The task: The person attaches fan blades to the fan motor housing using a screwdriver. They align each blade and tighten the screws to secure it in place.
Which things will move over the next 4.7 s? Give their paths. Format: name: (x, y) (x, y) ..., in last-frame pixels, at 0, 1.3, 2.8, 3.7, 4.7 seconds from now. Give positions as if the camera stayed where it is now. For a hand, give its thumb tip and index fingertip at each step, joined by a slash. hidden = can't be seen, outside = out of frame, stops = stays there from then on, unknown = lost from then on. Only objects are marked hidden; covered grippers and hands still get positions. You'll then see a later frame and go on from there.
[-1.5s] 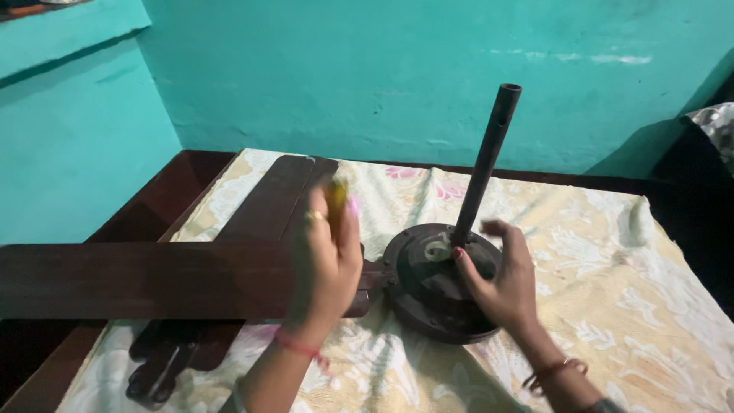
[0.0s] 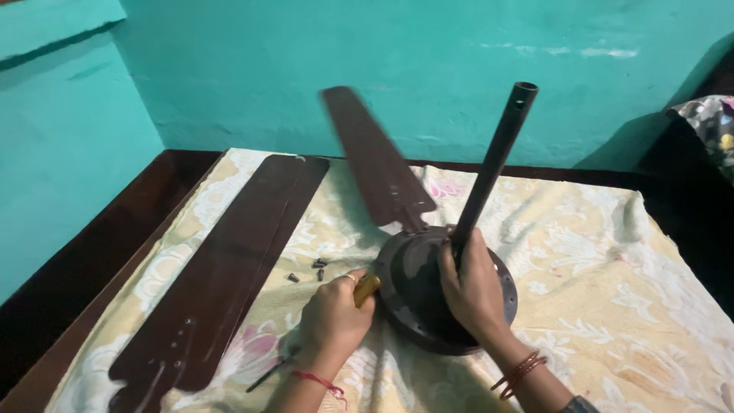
yellow-handled screwdriver: (362, 291) (158, 283) (291, 314) (292, 322) (367, 163)
brown fan blade: (218, 275) (211, 272) (209, 228) (221, 250) (226, 234)
small dark screw: (320, 275) (320, 275) hidden hidden (389, 239)
left hand: (371, 297)/(367, 271) (197, 291)/(184, 292) (283, 261)/(261, 260) (286, 270)/(267, 273) (378, 157)/(360, 138)
right hand: (445, 244)/(455, 229) (344, 296)/(336, 278) (393, 243)/(388, 236) (390, 245)/(390, 245) (392, 241)/(392, 235)

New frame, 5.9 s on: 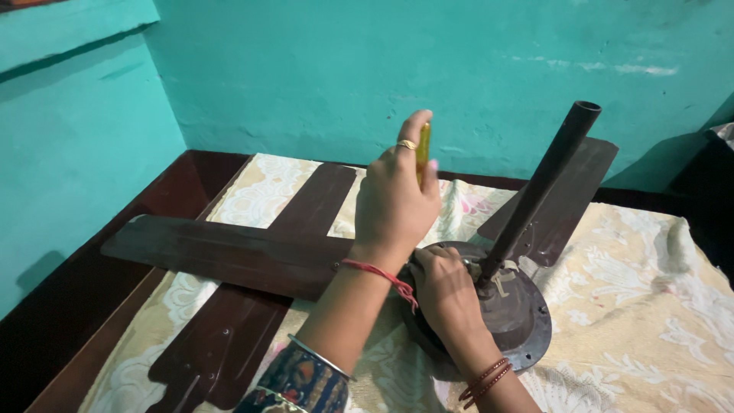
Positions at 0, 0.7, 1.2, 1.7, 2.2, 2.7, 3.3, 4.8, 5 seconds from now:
yellow-handled screwdriver: (422, 161) (433, 163) (454, 148) (437, 163) (436, 159) (424, 165) (416, 234) (413, 239) (420, 153)
left hand: (433, 160)/(424, 110) (444, 158)/(441, 118) (465, 148)/(466, 108) (461, 149)/(447, 125) (457, 146)/(452, 120) (445, 138)/(440, 116) (452, 143)/(451, 122) (440, 147)/(438, 129) (437, 139)/(432, 116)
right hand: (416, 266)/(416, 261) (415, 264)/(415, 256) (418, 280)/(417, 251) (421, 273)/(420, 259) (427, 289)/(421, 264) (431, 282)/(426, 254) (408, 187)/(427, 142) (419, 189)/(420, 172) (413, 193)/(407, 170)

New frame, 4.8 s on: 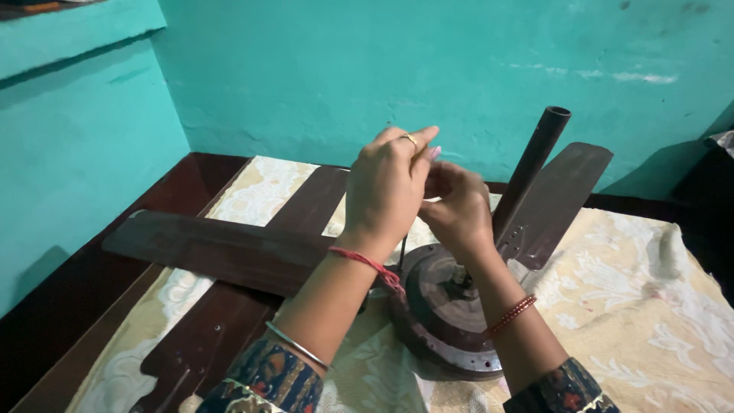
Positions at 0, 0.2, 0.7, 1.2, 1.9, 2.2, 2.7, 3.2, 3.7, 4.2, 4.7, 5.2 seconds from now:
yellow-handled screwdriver: (404, 243) (411, 159) (418, 156) (408, 169) (413, 174) (428, 167) (411, 174) (404, 168) (409, 164) (427, 176) (416, 169) (411, 186)
left hand: (430, 153)/(428, 135) (426, 145)/(422, 123) (423, 161)/(419, 126) (423, 169)/(421, 123) (428, 169)/(433, 127) (446, 165)/(436, 137) (423, 161)/(428, 127) (412, 166)/(421, 134) (425, 150)/(423, 116) (435, 171)/(448, 142) (432, 165)/(432, 133) (417, 179)/(427, 144)
right hand: (410, 194)/(412, 177) (404, 198)/(399, 175) (407, 211)/(416, 168) (411, 284)/(409, 262) (418, 307)/(399, 282) (417, 310)/(406, 283) (416, 312)/(405, 280) (416, 312)/(405, 282) (415, 311)/(404, 279) (417, 309)/(405, 282) (428, 306)/(414, 287) (366, 357)/(359, 339)

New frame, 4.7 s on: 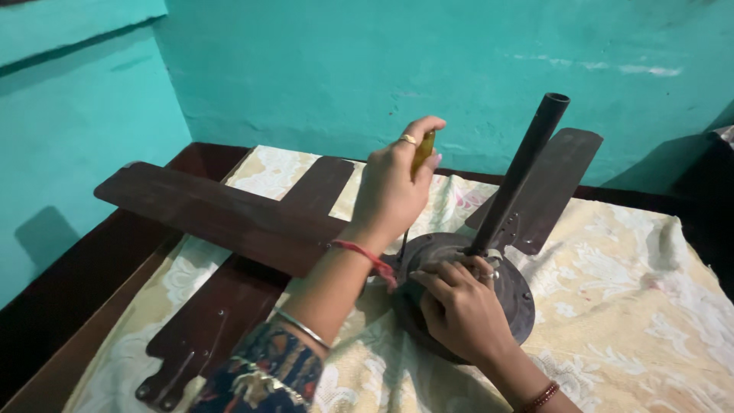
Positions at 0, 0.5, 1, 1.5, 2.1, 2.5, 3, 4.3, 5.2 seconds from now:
yellow-handled screwdriver: (421, 161) (416, 177) (422, 168) (422, 175) (409, 186) (318, 335) (333, 334) (342, 317) (401, 190)
brown fan blade: (235, 219) (235, 219) (235, 219) (235, 219) (235, 219) (235, 219) (203, 231) (213, 228) (213, 228)
small dark screw: hidden hidden hidden hidden hidden hidden (409, 266) (398, 279) (403, 274)
left hand: (437, 157)/(438, 125) (422, 171)/(434, 135) (434, 173)/(431, 120) (428, 177)/(433, 134) (419, 176)/(411, 111) (312, 272)/(293, 272) (327, 274)/(325, 276) (351, 288)/(338, 286) (417, 191)/(398, 158)
right hand: (429, 296)/(416, 277) (367, 344)/(361, 326) (320, 320)/(323, 309) (347, 347)/(335, 335) (441, 276)/(438, 264) (424, 276)/(416, 261) (420, 271)/(415, 258) (404, 281)/(402, 270) (405, 279)/(412, 271)

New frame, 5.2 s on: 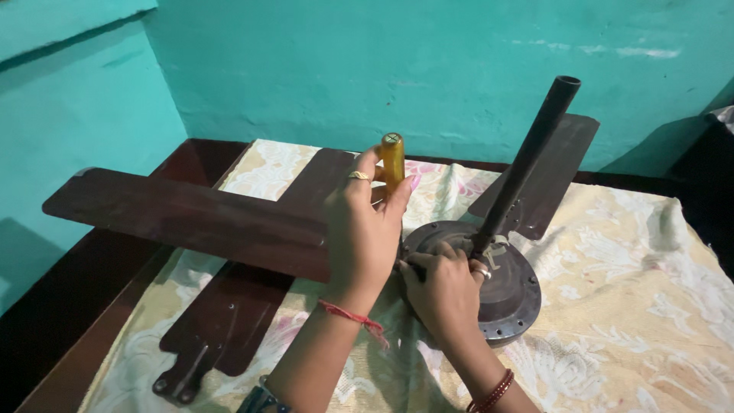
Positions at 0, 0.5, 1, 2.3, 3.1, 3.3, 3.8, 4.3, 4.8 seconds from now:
yellow-handled screwdriver: (395, 178) (395, 185) (392, 185) (335, 219) (321, 222) (321, 223) (324, 222) (323, 221) (388, 190)
left hand: (410, 178)/(390, 145) (413, 177)/(389, 147) (408, 176)/(385, 142) (344, 213)/(305, 166) (325, 218)/(281, 172) (326, 218)/(282, 172) (327, 218)/(276, 169) (329, 213)/(279, 167) (407, 190)/(386, 137)
right hand: (403, 268)/(410, 260) (403, 268)/(410, 259) (402, 267)/(410, 259) (429, 267)/(408, 260) (420, 271)/(395, 263) (429, 273)/(402, 263) (412, 268)/(409, 258) (411, 273)/(409, 260) (407, 272)/(408, 257)

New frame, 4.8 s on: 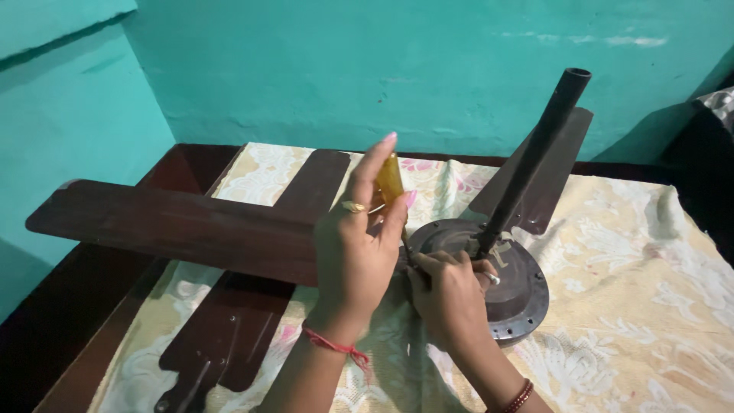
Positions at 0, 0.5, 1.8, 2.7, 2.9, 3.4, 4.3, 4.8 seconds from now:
yellow-handled screwdriver: (393, 193) (419, 192) (447, 156) (435, 161) (444, 154) (430, 161) (432, 149) (436, 155)
left hand: (412, 192)/(389, 138) (443, 189)/(429, 127) (465, 152)/(456, 103) (461, 148)/(449, 115) (464, 153)/(460, 98) (450, 140)/(449, 102) (459, 133)/(455, 113) (450, 130)/(437, 109)

